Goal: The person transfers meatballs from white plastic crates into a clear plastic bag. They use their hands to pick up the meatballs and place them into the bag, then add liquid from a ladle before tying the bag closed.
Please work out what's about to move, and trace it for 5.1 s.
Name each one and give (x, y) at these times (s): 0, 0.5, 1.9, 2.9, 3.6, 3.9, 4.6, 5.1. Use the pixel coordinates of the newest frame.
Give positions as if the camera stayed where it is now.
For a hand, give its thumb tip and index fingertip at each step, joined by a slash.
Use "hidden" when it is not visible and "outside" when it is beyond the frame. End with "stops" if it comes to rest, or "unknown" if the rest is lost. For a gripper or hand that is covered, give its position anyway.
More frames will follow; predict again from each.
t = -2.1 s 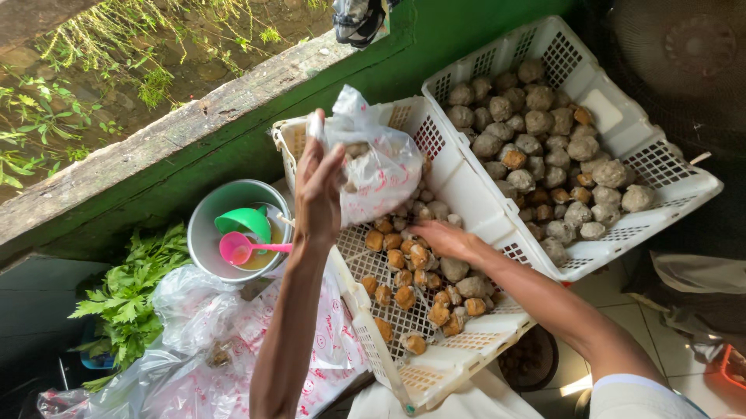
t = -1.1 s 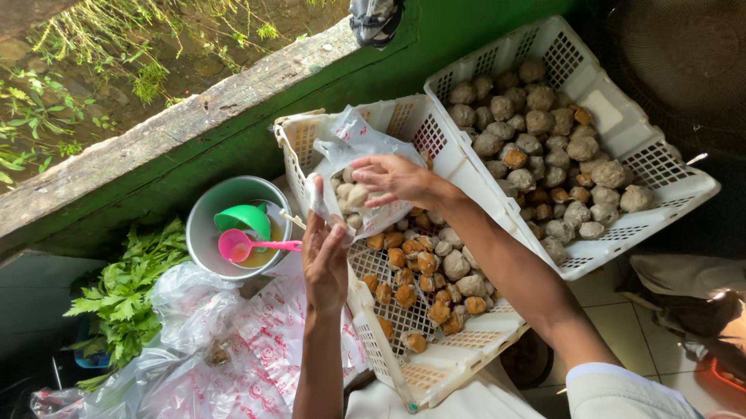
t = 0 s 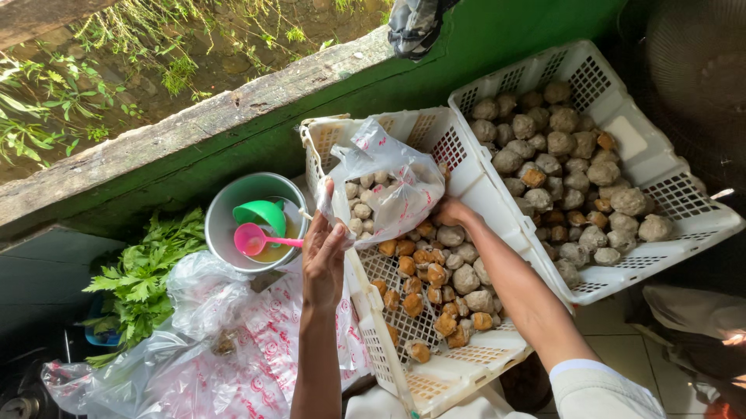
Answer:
clear plastic bag with red print: (385, 189) (388, 191) (383, 195) (380, 198) (365, 196) (368, 198) stops
pink plastic ladle: (265, 240) (265, 240) (265, 240) (265, 240) (267, 243) (269, 228) (276, 224) (247, 225)
left hand: (342, 230)/(328, 187) (354, 229)/(338, 186) (371, 240)/(347, 200) (365, 246)/(351, 211) (331, 248)/(328, 228) (337, 249)/(338, 232) (339, 251)/(342, 234) (338, 250)/(318, 224)
right hand: (428, 219)/(424, 210) (409, 186)/(398, 172) (435, 220)/(429, 221) (426, 280)/(419, 271) (294, 243)/(289, 232) (287, 215)/(290, 216) (291, 215)/(296, 216) (284, 205)/(278, 208)

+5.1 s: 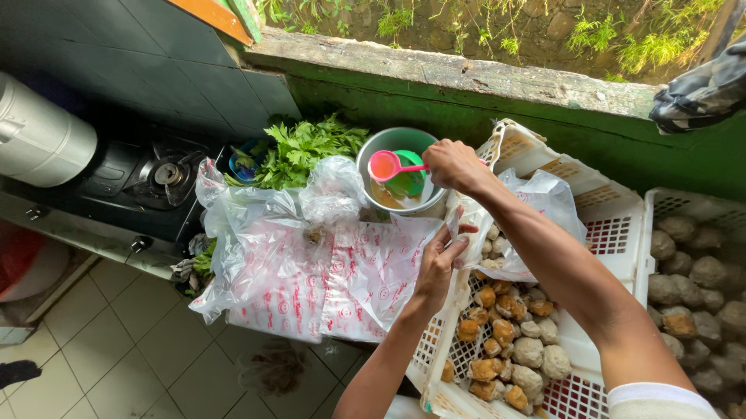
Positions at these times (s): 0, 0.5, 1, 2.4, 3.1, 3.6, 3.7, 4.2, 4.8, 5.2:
clear plastic bag with red print: (522, 227) (525, 228) (527, 232) (553, 241) (547, 241) (556, 238) (571, 236) (675, 274) (388, 357) outside
pink plastic ladle: (404, 168) (409, 168) (466, 162) (584, 228) (440, 179) (413, 197) stops
left hand: (466, 240)/(462, 209) (467, 239)/(466, 208) (466, 234)/(465, 202) (499, 246)/(505, 211) (494, 253)/(503, 227) (604, 242)/(601, 203) (636, 236)/(628, 197) outside (166, 268)/(202, 192) outside
right hand: (440, 174)/(433, 173) (450, 172)/(435, 167) (521, 166)/(507, 165) (642, 275)/(619, 249) (484, 186)/(473, 179) (614, 222)/(612, 212) (654, 213)/(652, 201) outside (575, 86)/(545, 145) (164, 269)/(141, 285)

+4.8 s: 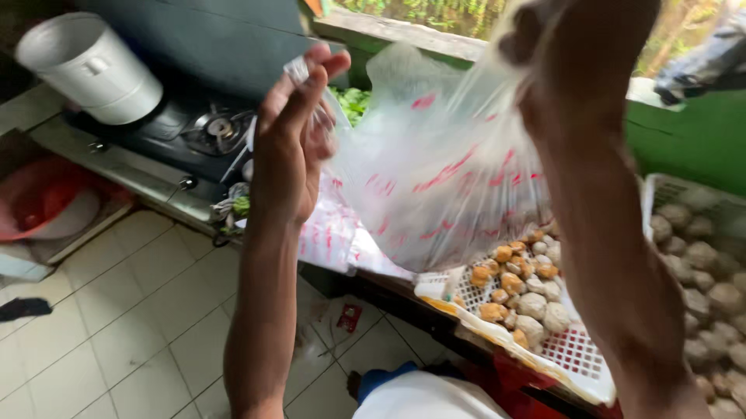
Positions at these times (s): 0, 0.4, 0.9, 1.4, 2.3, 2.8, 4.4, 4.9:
clear plastic bag with red print: (437, 175) (229, 263) outside outside outside outside outside outside
left hand: (314, 81)/(327, 58) (139, 269)/(145, 225) outside outside outside outside unknown
right hand: outside/(555, 2) (269, 134)/(254, 140) (153, 349)/(122, 354) outside outside outside outside outside

